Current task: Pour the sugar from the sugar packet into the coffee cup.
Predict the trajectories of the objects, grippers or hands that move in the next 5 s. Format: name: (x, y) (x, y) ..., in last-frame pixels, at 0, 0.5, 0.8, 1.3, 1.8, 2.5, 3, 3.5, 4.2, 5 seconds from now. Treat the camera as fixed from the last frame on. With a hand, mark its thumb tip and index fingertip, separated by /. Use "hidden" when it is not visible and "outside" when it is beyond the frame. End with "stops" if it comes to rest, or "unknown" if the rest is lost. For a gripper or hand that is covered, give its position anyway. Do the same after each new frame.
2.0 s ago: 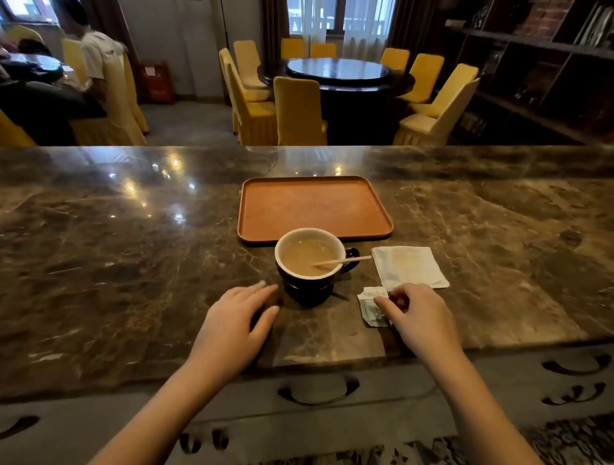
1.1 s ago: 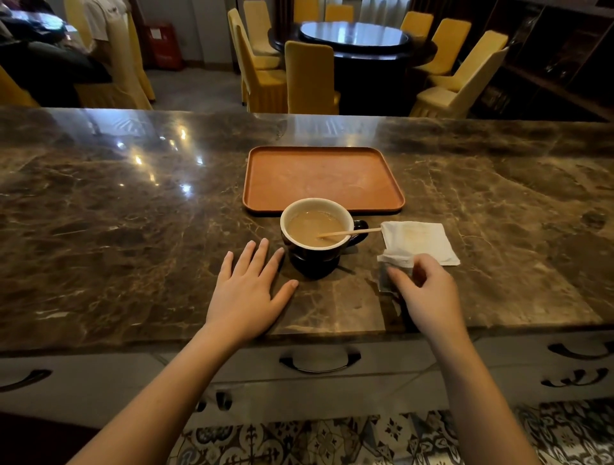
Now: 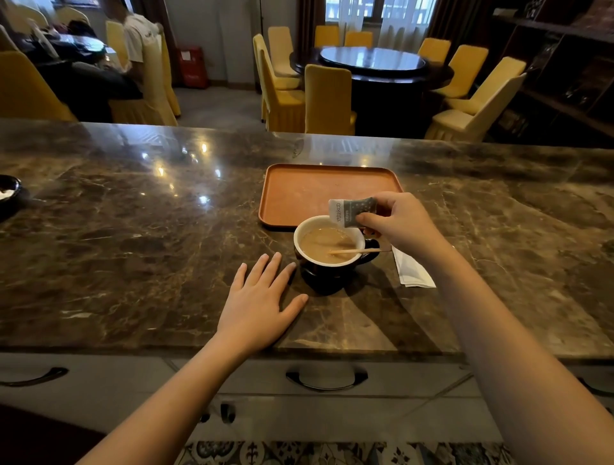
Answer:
small grey sugar packet: (352, 212) (350, 215) (348, 215) (347, 214) (347, 215) (347, 215) (361, 201) (373, 196) (365, 184) (422, 234)
right hand: (356, 211)/(353, 204) (356, 215)/(351, 208) (351, 218)/(350, 209) (349, 219)/(347, 210) (350, 219)/(346, 213) (349, 218)/(345, 209) (358, 213)/(355, 203) (362, 205)/(361, 191) (360, 190)/(358, 175) (427, 236)/(421, 230)

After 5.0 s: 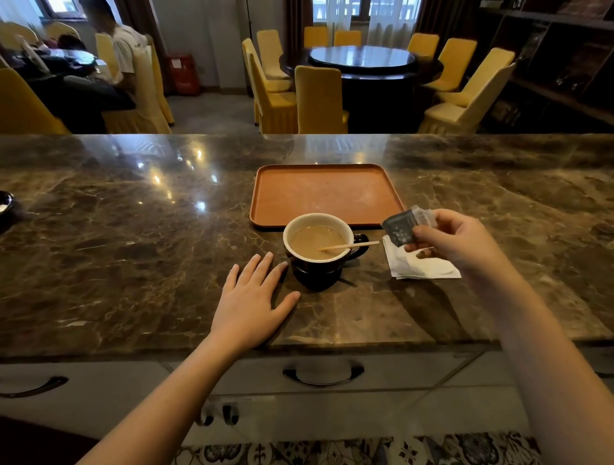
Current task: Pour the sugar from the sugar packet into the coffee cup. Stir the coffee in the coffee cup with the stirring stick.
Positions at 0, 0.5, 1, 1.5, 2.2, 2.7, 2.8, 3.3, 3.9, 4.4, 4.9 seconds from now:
small grey sugar packet: (408, 225) (398, 282) (397, 293) (387, 294) stops
wooden stirring stick: (349, 245) (349, 245) (349, 245) (349, 245) (341, 249) (336, 249) (341, 252) (334, 241) (339, 232) (352, 232) (347, 240)
right hand: (414, 228)/(407, 222) (405, 277)/(406, 282) (400, 286)/(396, 285) (387, 287)/(386, 265) (344, 243)/(334, 240) (341, 246)/(330, 243) (348, 243)/(337, 242) (340, 238)/(329, 235) (345, 226)/(334, 226) (355, 215)/(347, 224) (351, 224)/(340, 233)

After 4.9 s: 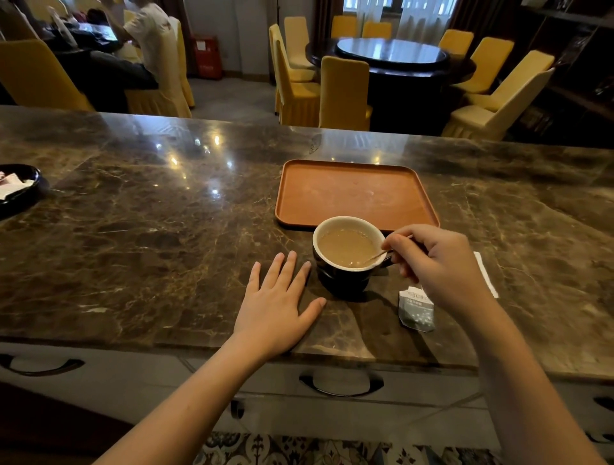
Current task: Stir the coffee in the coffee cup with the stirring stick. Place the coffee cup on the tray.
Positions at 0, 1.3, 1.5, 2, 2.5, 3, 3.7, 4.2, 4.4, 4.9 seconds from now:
wooden stirring stick: (386, 251) (423, 240) (422, 246) (506, 248) (481, 283) (476, 290) (473, 299) stops
right hand: (391, 234)/(378, 243) (456, 235)/(436, 229) (454, 245)/(434, 237) (541, 258)/(531, 244) (499, 296)/(495, 283) (489, 298)/(495, 306) (452, 278)/(459, 261) (379, 254)/(376, 225) (384, 255)/(376, 239) (384, 252)/(380, 254)

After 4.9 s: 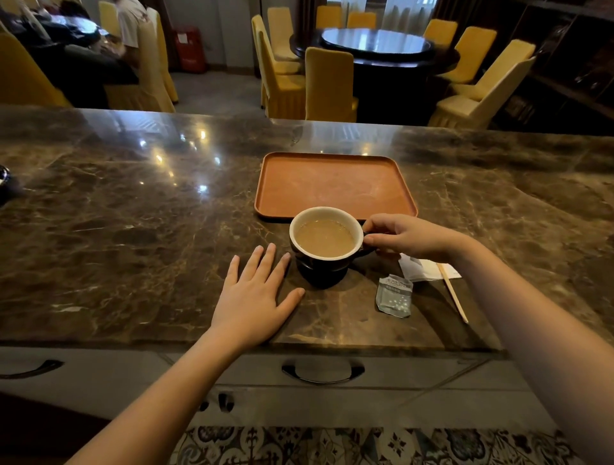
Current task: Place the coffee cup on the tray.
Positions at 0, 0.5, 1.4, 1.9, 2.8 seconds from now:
black coffee cup with white rim: (325, 245) (325, 245) (336, 190) (339, 167) (332, 170)
right hand: (361, 240)/(357, 243) (362, 238)/(360, 242) (373, 189)/(379, 202) (369, 164)/(370, 176) (360, 168)/(361, 178)

